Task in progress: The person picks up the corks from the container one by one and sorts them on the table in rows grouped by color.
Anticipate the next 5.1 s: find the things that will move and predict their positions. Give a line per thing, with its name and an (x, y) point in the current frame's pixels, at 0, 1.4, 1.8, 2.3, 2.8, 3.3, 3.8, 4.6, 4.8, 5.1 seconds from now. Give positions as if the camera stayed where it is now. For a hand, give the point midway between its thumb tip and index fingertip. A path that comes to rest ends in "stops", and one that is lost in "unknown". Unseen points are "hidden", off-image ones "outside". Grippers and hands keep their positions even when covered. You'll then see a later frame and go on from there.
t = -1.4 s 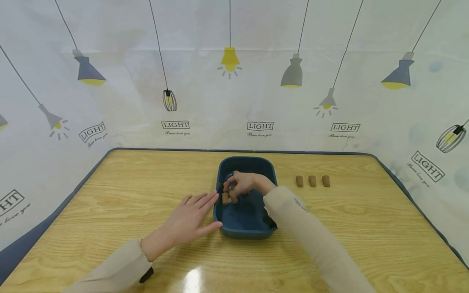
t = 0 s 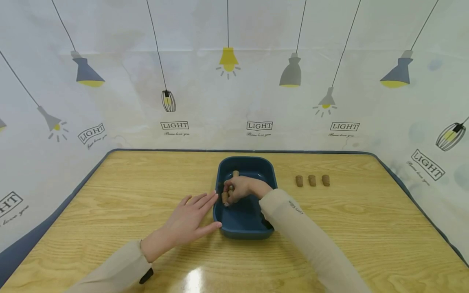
dark brown cork: (226, 198) (242, 173) (254, 169) (267, 169) (284, 169) (301, 173) (317, 174) (337, 178) stops
right hand: (226, 196) (242, 173) (253, 168) (266, 169) (282, 169) (298, 172) (313, 174) (332, 176) stops

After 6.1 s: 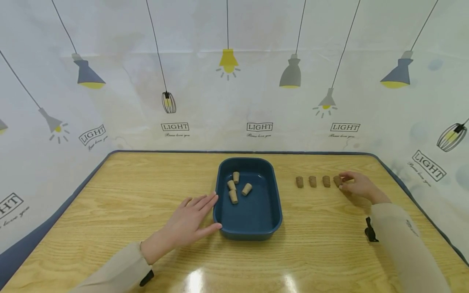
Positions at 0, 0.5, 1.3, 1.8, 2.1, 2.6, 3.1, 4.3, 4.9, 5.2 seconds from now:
right hand: (333, 179) (334, 175) (306, 175) (287, 178) (279, 176) (262, 167) (247, 161) (235, 165) (236, 169) (238, 172)

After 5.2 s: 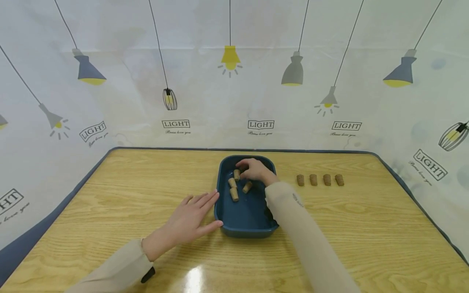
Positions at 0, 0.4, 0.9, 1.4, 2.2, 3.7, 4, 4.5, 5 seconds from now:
light tan cork: (237, 174) (237, 174) (237, 175) (236, 166) (248, 163) (294, 182) (301, 188) (304, 196) (305, 198)
right hand: (239, 170) (238, 171) (237, 171) (236, 164) (247, 161) (290, 180) (297, 184) (301, 191) (301, 194)

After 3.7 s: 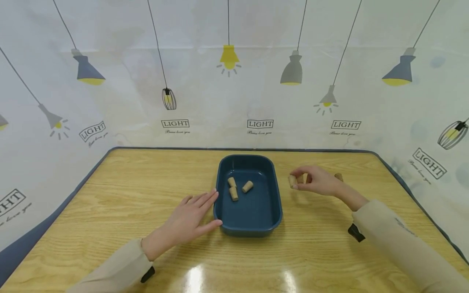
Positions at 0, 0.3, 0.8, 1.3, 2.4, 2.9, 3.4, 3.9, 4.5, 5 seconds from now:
light tan cork: (293, 181) (300, 187) (303, 195) stops
right hand: (289, 179) (296, 183) (300, 191) (301, 193) (294, 175) (269, 159) (247, 156) (234, 158) (230, 162) (234, 174)

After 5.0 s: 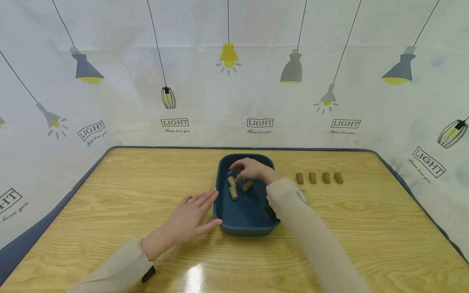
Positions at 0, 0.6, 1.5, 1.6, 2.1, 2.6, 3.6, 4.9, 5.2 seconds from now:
light tan cork: (232, 181) (231, 181) (231, 177) (232, 174) (238, 167) (251, 171) (279, 177) (319, 192) (319, 194)
right hand: (233, 173) (235, 178) (232, 174) (232, 172) (238, 166) (250, 170) (276, 175) (315, 188) (315, 190)

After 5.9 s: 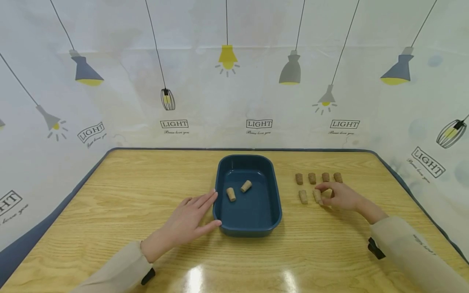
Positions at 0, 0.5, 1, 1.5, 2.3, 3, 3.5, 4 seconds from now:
right hand: (314, 192) (315, 191) (312, 188) (291, 177) (246, 169) (227, 169) (227, 179) (231, 189)

